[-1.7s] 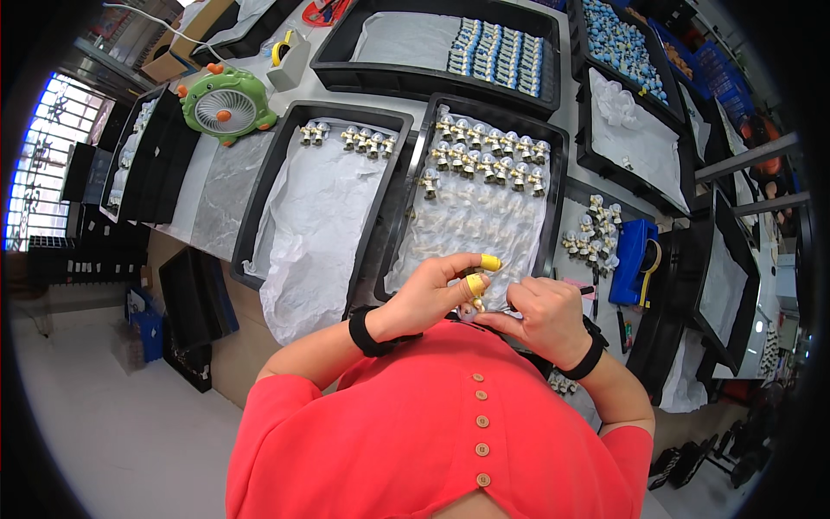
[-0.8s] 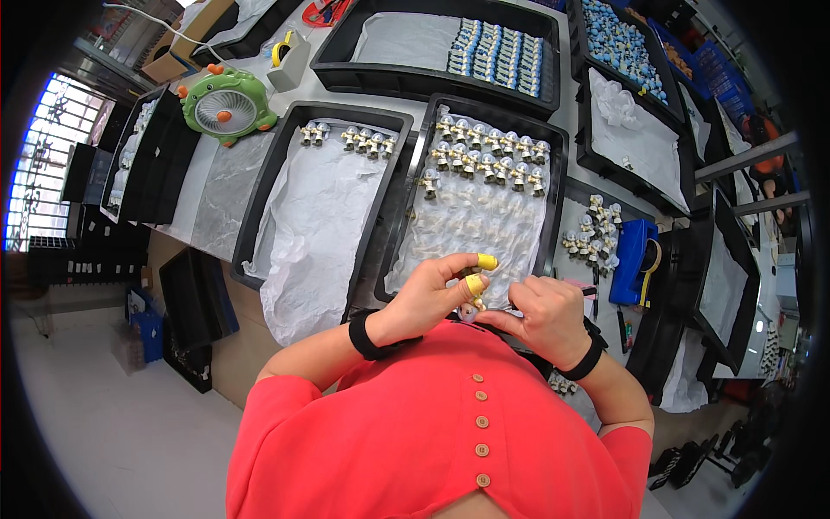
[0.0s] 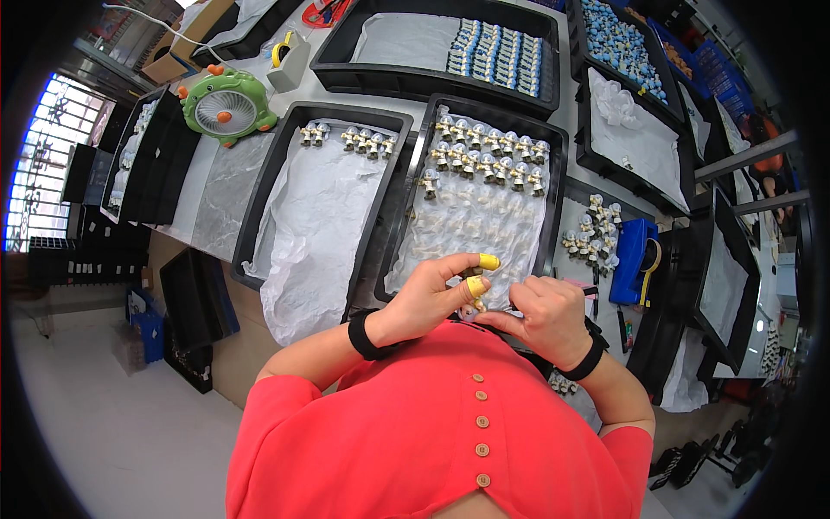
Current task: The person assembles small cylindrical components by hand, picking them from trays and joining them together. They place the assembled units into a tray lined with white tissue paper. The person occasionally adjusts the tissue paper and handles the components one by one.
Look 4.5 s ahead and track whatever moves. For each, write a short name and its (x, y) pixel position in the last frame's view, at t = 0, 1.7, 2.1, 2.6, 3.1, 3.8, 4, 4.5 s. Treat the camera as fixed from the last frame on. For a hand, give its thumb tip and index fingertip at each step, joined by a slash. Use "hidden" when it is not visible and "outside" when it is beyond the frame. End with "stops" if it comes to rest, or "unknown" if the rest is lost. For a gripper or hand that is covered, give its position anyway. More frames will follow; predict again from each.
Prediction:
slim dark red craft knife: (551, 298) (551, 300) (551, 301) (552, 299) (545, 303) (534, 309) (527, 313) hidden
left hand: (486, 283)/(496, 265) (484, 287)/(496, 266) (485, 287)/(497, 266) (486, 286)/(496, 268) (486, 283)/(495, 268) (485, 278)/(497, 261) (480, 276)/(497, 253) (464, 270)/(487, 272)

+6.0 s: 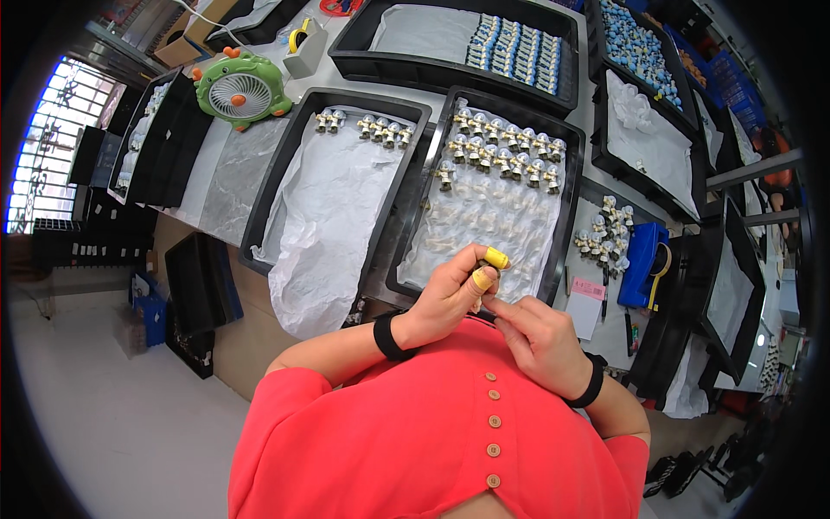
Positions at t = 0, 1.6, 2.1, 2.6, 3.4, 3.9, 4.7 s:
small white and gold figurine: (482, 289) hidden (483, 287) (483, 286) (483, 287) (482, 283) (493, 267)
slim dark red craft knife: hidden hidden hidden hidden hidden (522, 312) (537, 292)

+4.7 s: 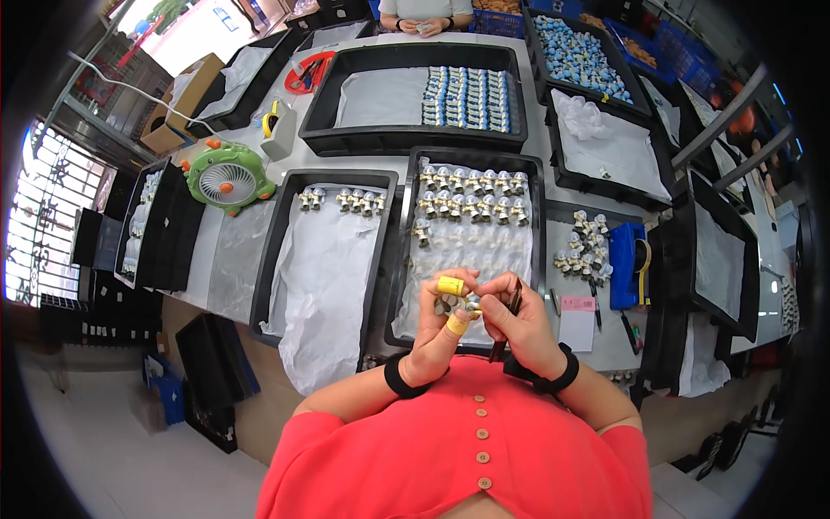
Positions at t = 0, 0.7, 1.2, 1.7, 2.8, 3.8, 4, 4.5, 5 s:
left hand: (462, 313)/(462, 287) (470, 309)/(469, 282) (476, 315)/(471, 277) (473, 316)/(467, 278) (479, 318)/(472, 280) (477, 321)/(474, 283) stops
right hand: (487, 297)/(479, 296) (503, 296)/(492, 270) (500, 320)/(496, 286) (495, 316)/(488, 288) stops

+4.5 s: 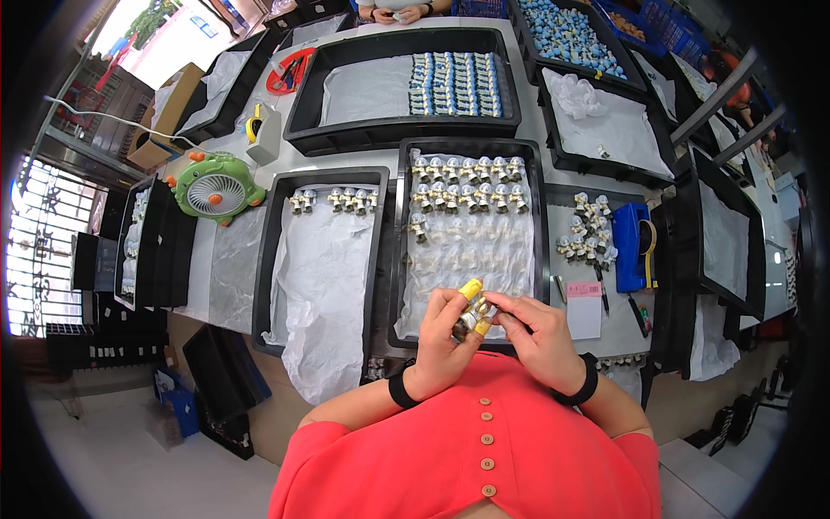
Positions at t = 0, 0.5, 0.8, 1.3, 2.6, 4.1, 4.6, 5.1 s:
small white and gold figurine: (472, 318) (474, 318) (474, 318) (476, 320) (482, 317) (483, 318) (483, 317) (490, 316)
slim dark red craft knife: (519, 323) (525, 322) (523, 324) (524, 327) (542, 328) (542, 329) (543, 329) (554, 305)
left hand: (484, 321)/(478, 285) (486, 324)/(481, 283) (482, 323)/(481, 284) (484, 324)/(483, 287) (482, 327)/(486, 294) (483, 328)/(486, 292) (482, 326)/(485, 293) (489, 326)/(491, 298)
right hand: (505, 319)/(491, 293) (507, 318)/(490, 294) (507, 319)/(492, 297) (510, 318)/(494, 297) (524, 326)/(503, 305) (527, 325)/(506, 308) (525, 324)/(507, 308) (522, 295)/(521, 298)

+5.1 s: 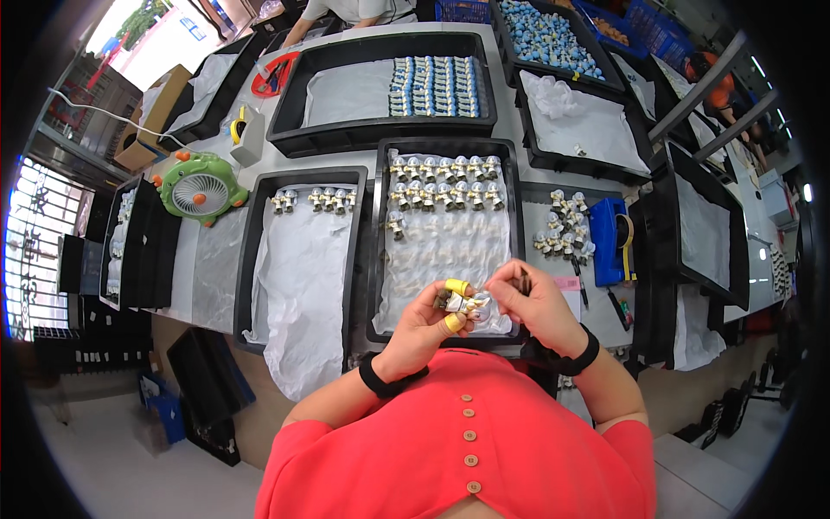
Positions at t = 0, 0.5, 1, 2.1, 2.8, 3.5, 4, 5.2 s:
small white and gold figurine: (464, 305) (471, 298) (508, 304) (544, 310) (493, 312) (440, 298) (450, 301) (437, 307)
slim dark red craft knife: (525, 288) (544, 314) (539, 282) stops
left hand: (463, 315)/(465, 287) (457, 300)/(465, 279) (479, 316)/(475, 292) (517, 325)/(506, 303) (480, 322)/(471, 292) (450, 328)/(438, 276) (461, 332)/(445, 279) (445, 318)/(445, 282)
right hand: (495, 283)/(495, 286) (536, 278)/(539, 289) (570, 290)/(571, 291) (529, 307)/(521, 287) (494, 323)/(488, 285) (462, 300)/(452, 266) (465, 302)/(453, 271) (448, 328)/(452, 282)

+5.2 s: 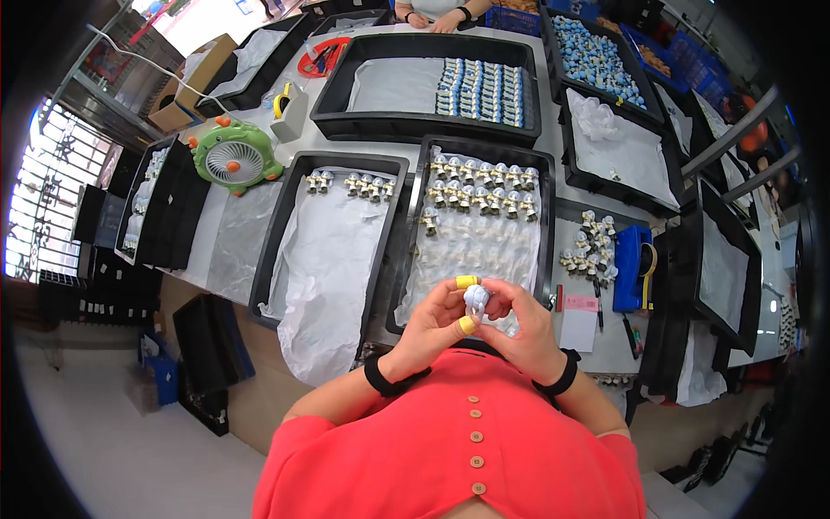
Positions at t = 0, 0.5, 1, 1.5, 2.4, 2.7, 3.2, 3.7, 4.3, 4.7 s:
small white and gold figurine: (476, 302) (464, 300) (460, 295) (353, 213) (337, 181) stops
left hand: (473, 317)/(477, 282) (445, 288)/(478, 274) (449, 288)/(476, 272) (364, 211)/(366, 205) (344, 190)/(340, 179) (343, 204)/(336, 193) (276, 308)/(259, 295) (299, 336)/(274, 325) (302, 329)/(285, 312) (287, 304)/(287, 287)
right hand: (474, 328)/(486, 282) (466, 342)/(477, 276) (468, 334)/(476, 276) (468, 317)/(471, 277) (480, 329)/(483, 309) (481, 325)/(482, 306) (436, 318)/(431, 302) (413, 338)/(404, 324) (420, 337)/(411, 323) (409, 339)/(399, 326)

